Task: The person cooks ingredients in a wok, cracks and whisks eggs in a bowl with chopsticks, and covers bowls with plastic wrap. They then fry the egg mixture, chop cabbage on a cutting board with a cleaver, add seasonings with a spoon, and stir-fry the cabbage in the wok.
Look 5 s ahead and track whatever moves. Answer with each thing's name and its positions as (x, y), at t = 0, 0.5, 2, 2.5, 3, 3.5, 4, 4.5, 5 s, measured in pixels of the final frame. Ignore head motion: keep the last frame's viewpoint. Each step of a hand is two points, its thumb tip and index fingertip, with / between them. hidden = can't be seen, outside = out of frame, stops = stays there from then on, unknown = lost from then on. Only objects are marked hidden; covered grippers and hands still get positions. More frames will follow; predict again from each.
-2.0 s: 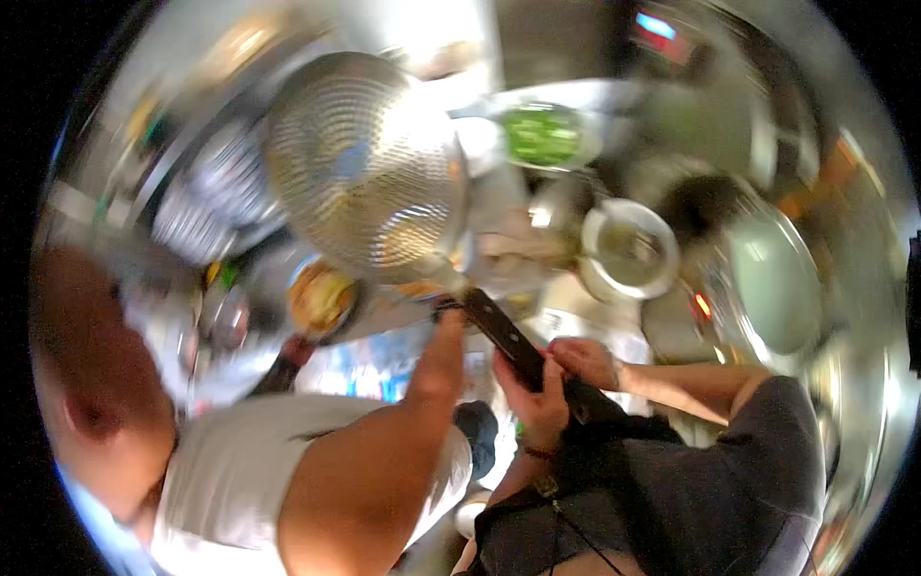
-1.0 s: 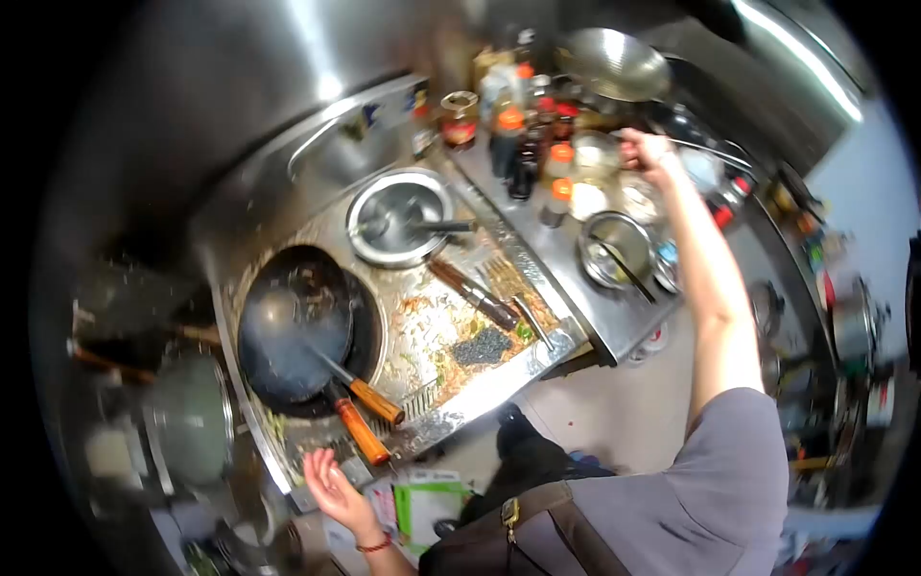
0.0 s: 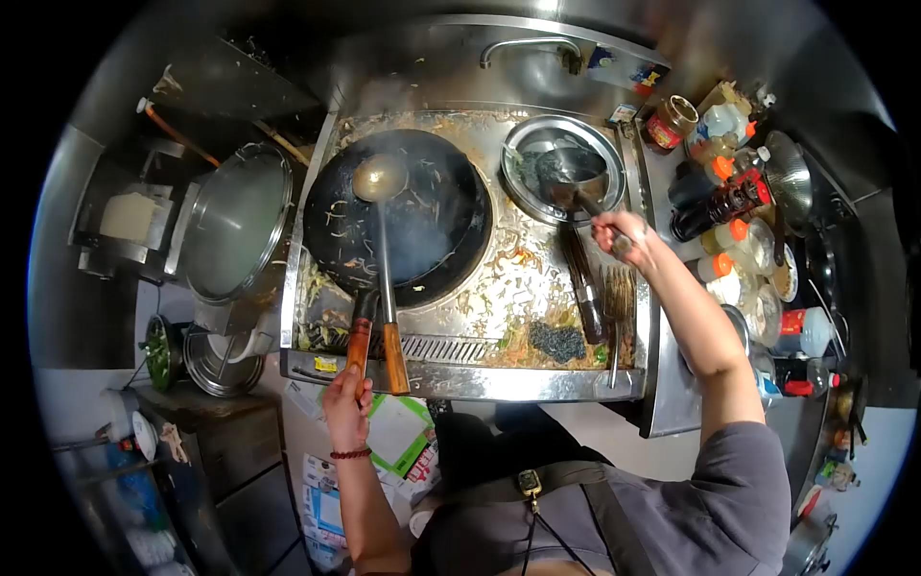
long steel ladle with wooden handle: (384, 256) (384, 256) (388, 267) (338, 285) (350, 304) (290, 275) (289, 340) (317, 322) (305, 331)
steel water scoop: (573, 179) (499, 189) (562, 168) (552, 164) stops
bamboo wok brush: (581, 285) (581, 285) (581, 285) (584, 273) (429, 237) (400, 183) (375, 222) (329, 281) (414, 248)
left hand: (352, 368)/(358, 371) (348, 381)/(339, 377) (334, 368)/(372, 356) (341, 393)/(334, 366) (315, 384)/(340, 377) (270, 386)/(257, 353) (314, 442)/(311, 417) (334, 419)/(331, 411) (352, 374)/(349, 368)
right hand: (594, 221)/(602, 223) (549, 340)/(551, 335) (633, 233)/(636, 213) (590, 313)/(610, 298) (437, 251)/(439, 233) (416, 202)/(423, 185) (376, 235)/(384, 223) (334, 280)/(354, 274) (431, 243)/(445, 236)

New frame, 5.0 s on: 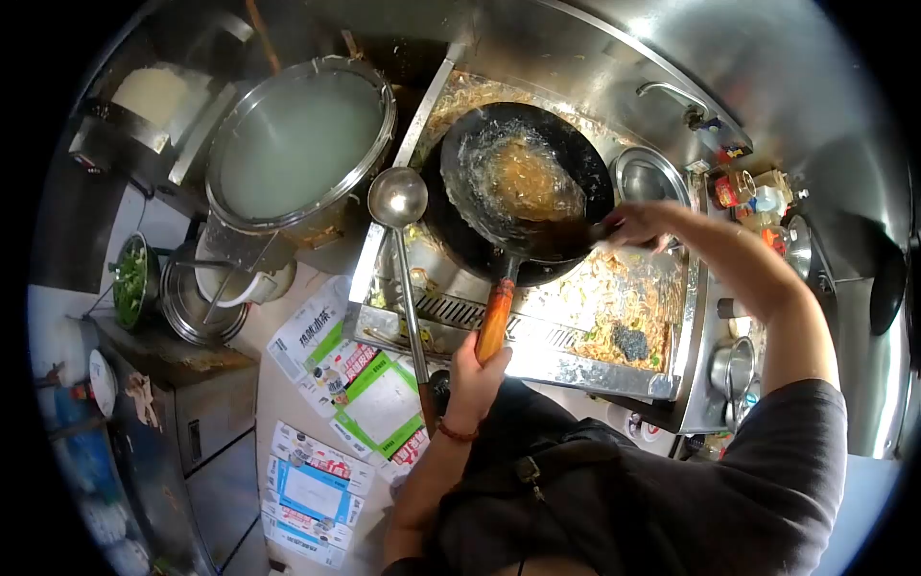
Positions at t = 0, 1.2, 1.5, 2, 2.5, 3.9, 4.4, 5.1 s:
black wok with orange handle: (525, 183) (527, 181) (527, 182) (528, 180) (526, 182) (526, 181) (528, 181) (545, 183)
bamboo wok brush: (578, 235) (613, 170) (593, 186) (510, 163) (544, 195) (564, 214) (567, 257) (656, 262)
left hand: (508, 348)/(500, 341) (506, 347)/(492, 327) (508, 343)/(499, 326) (512, 344)/(504, 334) (511, 342)/(496, 320) (510, 344)/(498, 323) (510, 343)/(503, 323) (581, 350)/(574, 341)
right hand: (600, 236)/(601, 232) (610, 182)/(610, 179) (608, 212)/(603, 190) (510, 134)/(502, 148) (542, 204)/(545, 191) (574, 220)/(572, 214) (596, 255)/(578, 245) (692, 288)/(683, 266)

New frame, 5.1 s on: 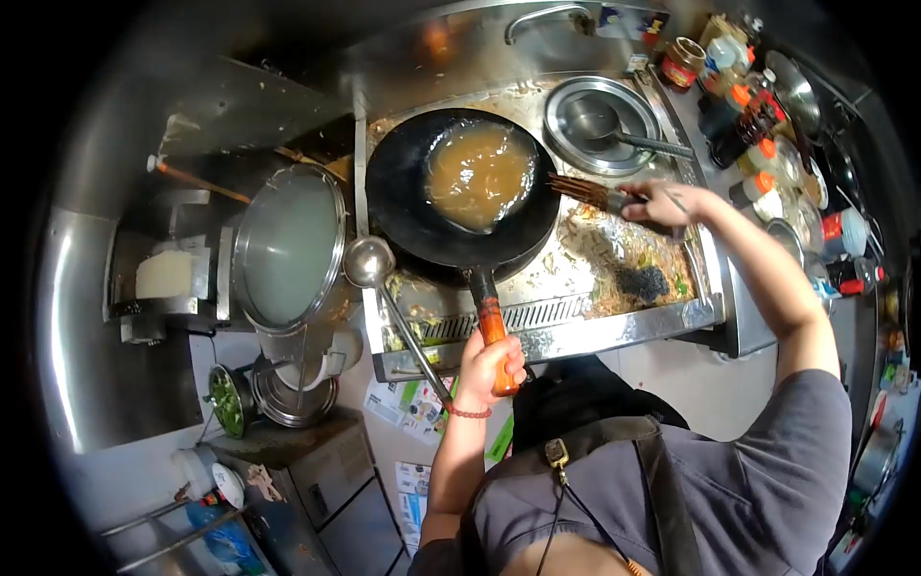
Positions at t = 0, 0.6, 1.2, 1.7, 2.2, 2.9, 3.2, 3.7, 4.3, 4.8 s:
black wok with orange handle: (463, 187) (492, 139) (555, 148) (515, 150) (461, 185) stops
long steel ladle with wooden handle: (404, 331) (404, 331) (404, 331) (404, 331) (405, 324) (414, 252) (480, 249) (511, 224) stops
bamboo wok brush: (607, 199) (473, 201) (494, 324) (663, 247) (661, 235) stops
left hand: (512, 341)/(505, 334) (510, 345)/(500, 319) (492, 333)/(488, 310) (496, 347)/(489, 325) (436, 368)/(431, 359) (418, 399)/(399, 388) (485, 381)/(468, 372) (754, 419)/(763, 400) (691, 341)/(687, 324) (693, 281)/(692, 269)
right hand: (627, 217)/(619, 194) (515, 219)/(506, 204) (535, 349)/(528, 330) (667, 289)/(692, 249) (645, 386)/(659, 348) (677, 425)/(698, 402) (707, 444)/(725, 432) (731, 437)/(743, 441) (729, 393)/(732, 399) (706, 386)/(702, 390)

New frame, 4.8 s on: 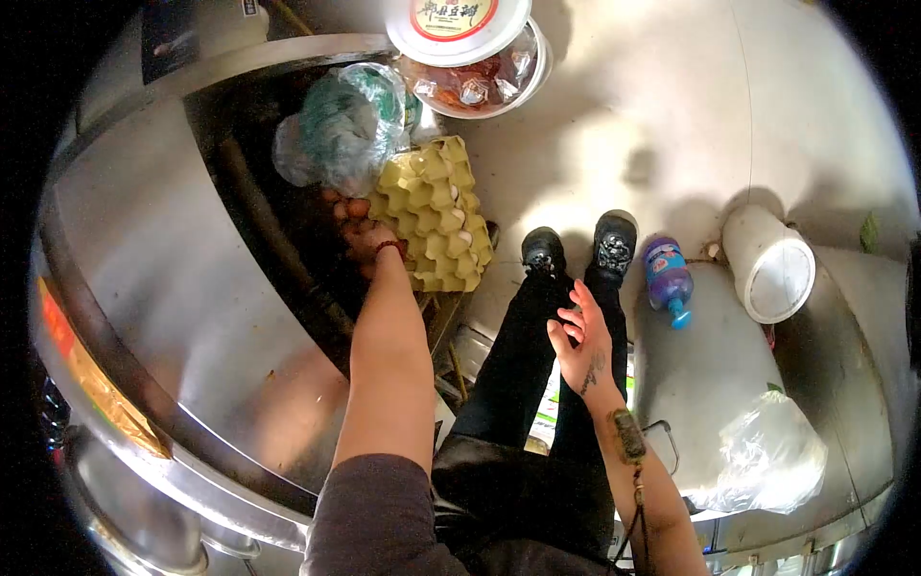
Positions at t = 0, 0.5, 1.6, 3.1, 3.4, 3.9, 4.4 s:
brown egg: hidden hidden hidden (201, 566) outside hidden hidden
brown egg: hidden hidden hidden (284, 550) (309, 559) outside outside
brown egg: hidden hidden hidden (298, 552) (323, 562) outside outside
left hand: (370, 221)/(353, 232) (332, 208)/(339, 206) (385, 217)/(384, 214) (267, 546)/(275, 540) (301, 557)/(300, 550) outside outside
right hand: (549, 324)/(580, 284) (564, 318)/(588, 285) (577, 352)/(605, 305) (210, 567)/(196, 563) outside outside outside

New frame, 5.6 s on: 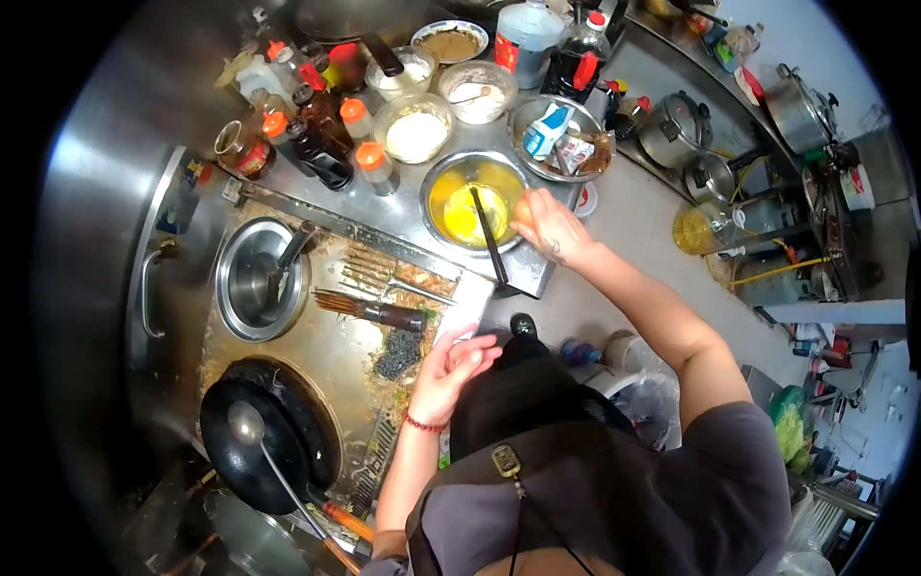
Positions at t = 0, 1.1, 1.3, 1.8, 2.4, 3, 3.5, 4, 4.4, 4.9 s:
left hand: (479, 350)/(476, 322) (563, 379)/(568, 365) (588, 405)/(591, 396) (622, 560)/(624, 555) outside outside outside outside outside (800, 512)/(800, 511)
right hand: (520, 223)/(526, 194) (652, 411)/(677, 395) (651, 460)/(670, 446) outside outside outside outside outside outside (776, 560)/(775, 561)

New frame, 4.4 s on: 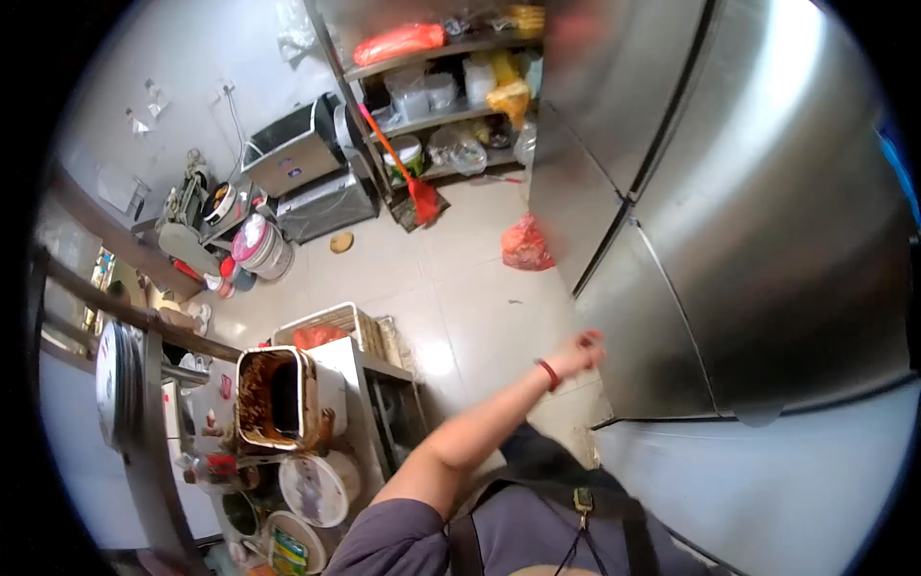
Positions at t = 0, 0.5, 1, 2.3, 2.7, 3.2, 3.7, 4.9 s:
clear plastic bag: hidden hidden hidden hidden hidden (314, 74) (207, 146) hidden
left hand: (599, 352)/(602, 341) (359, 244)/(357, 244) (338, 164)/(336, 165) (359, 55)/(356, 53) (373, 44)/(371, 42) (308, 85)/(311, 75) (201, 142)/(205, 144) (168, 114)/(165, 106)
right hand: (632, 526)/(645, 517) (507, 167)/(513, 167) (436, 47)/(433, 39) (424, 29)/(428, 30) (441, 3)/(441, 5) (323, 59)/(319, 55) (265, 131)/(265, 126) (215, 191)/(222, 184)

